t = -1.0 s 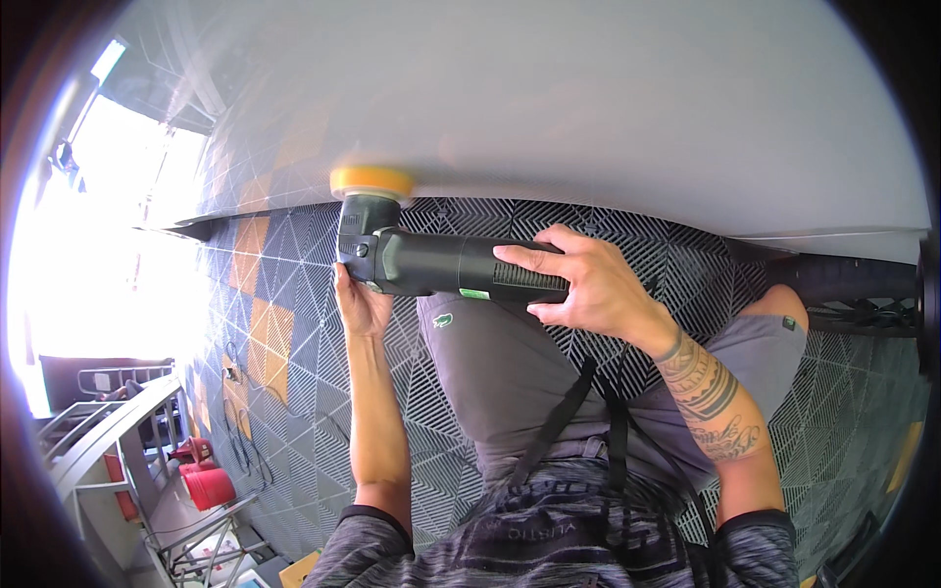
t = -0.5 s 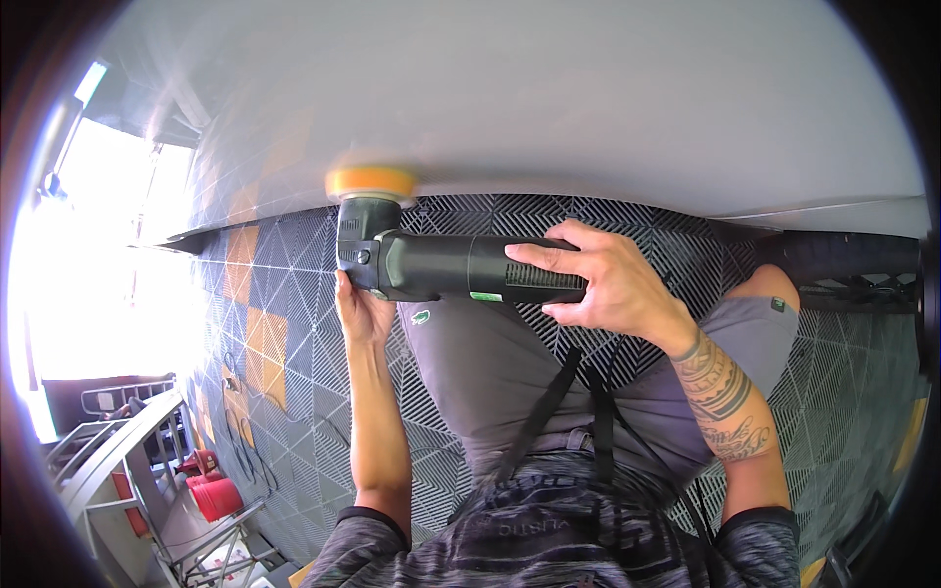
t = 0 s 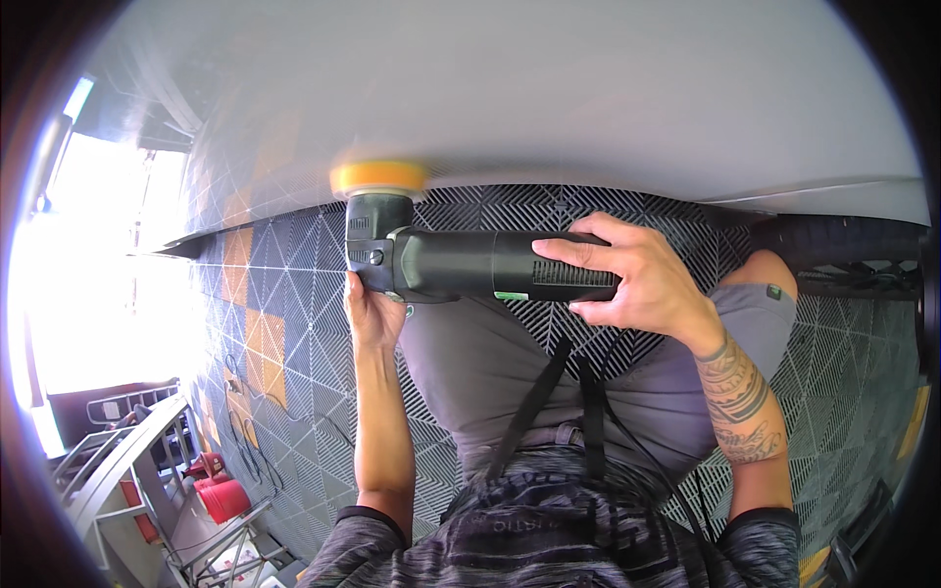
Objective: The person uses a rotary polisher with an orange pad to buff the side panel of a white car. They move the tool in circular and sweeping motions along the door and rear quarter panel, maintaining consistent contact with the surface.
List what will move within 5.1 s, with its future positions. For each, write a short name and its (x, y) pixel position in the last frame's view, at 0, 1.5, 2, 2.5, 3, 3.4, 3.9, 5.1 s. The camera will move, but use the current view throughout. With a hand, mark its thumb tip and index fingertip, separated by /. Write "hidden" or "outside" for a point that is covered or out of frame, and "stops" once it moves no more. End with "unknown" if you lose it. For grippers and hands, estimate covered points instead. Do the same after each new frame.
black rotary polisher with orange pad: (456, 260) (612, 273) (661, 280) (709, 291) (747, 303) (727, 295) (705, 289) (688, 285)
left hand: (340, 273)/(372, 236) (487, 277)/(505, 225) (548, 272)/(559, 221) (610, 281)/(606, 224) (662, 277)/(652, 236) (648, 264)/(650, 241) (623, 258)/(629, 236) (596, 245)/(611, 238)
right hand: (576, 303)/(538, 246) (731, 325)/(711, 260) (773, 334)/(757, 269) (809, 356)/(801, 288) (832, 373)/(829, 303) (817, 362)/(808, 298) (804, 356)/(791, 288) (796, 347)/(783, 280)

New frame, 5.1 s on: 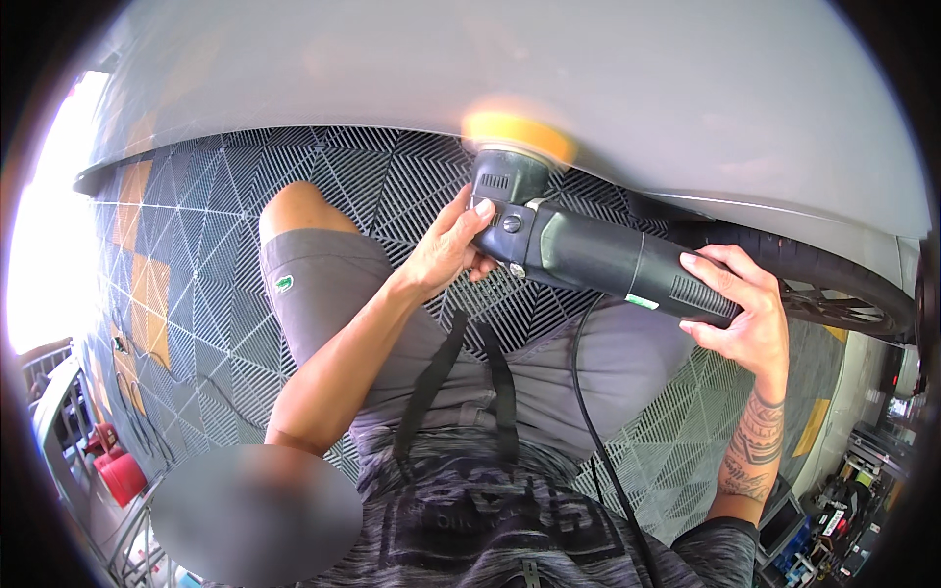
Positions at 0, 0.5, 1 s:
left hand: (483, 196)/(502, 194) (475, 193)/(490, 188) (462, 186)/(478, 179)

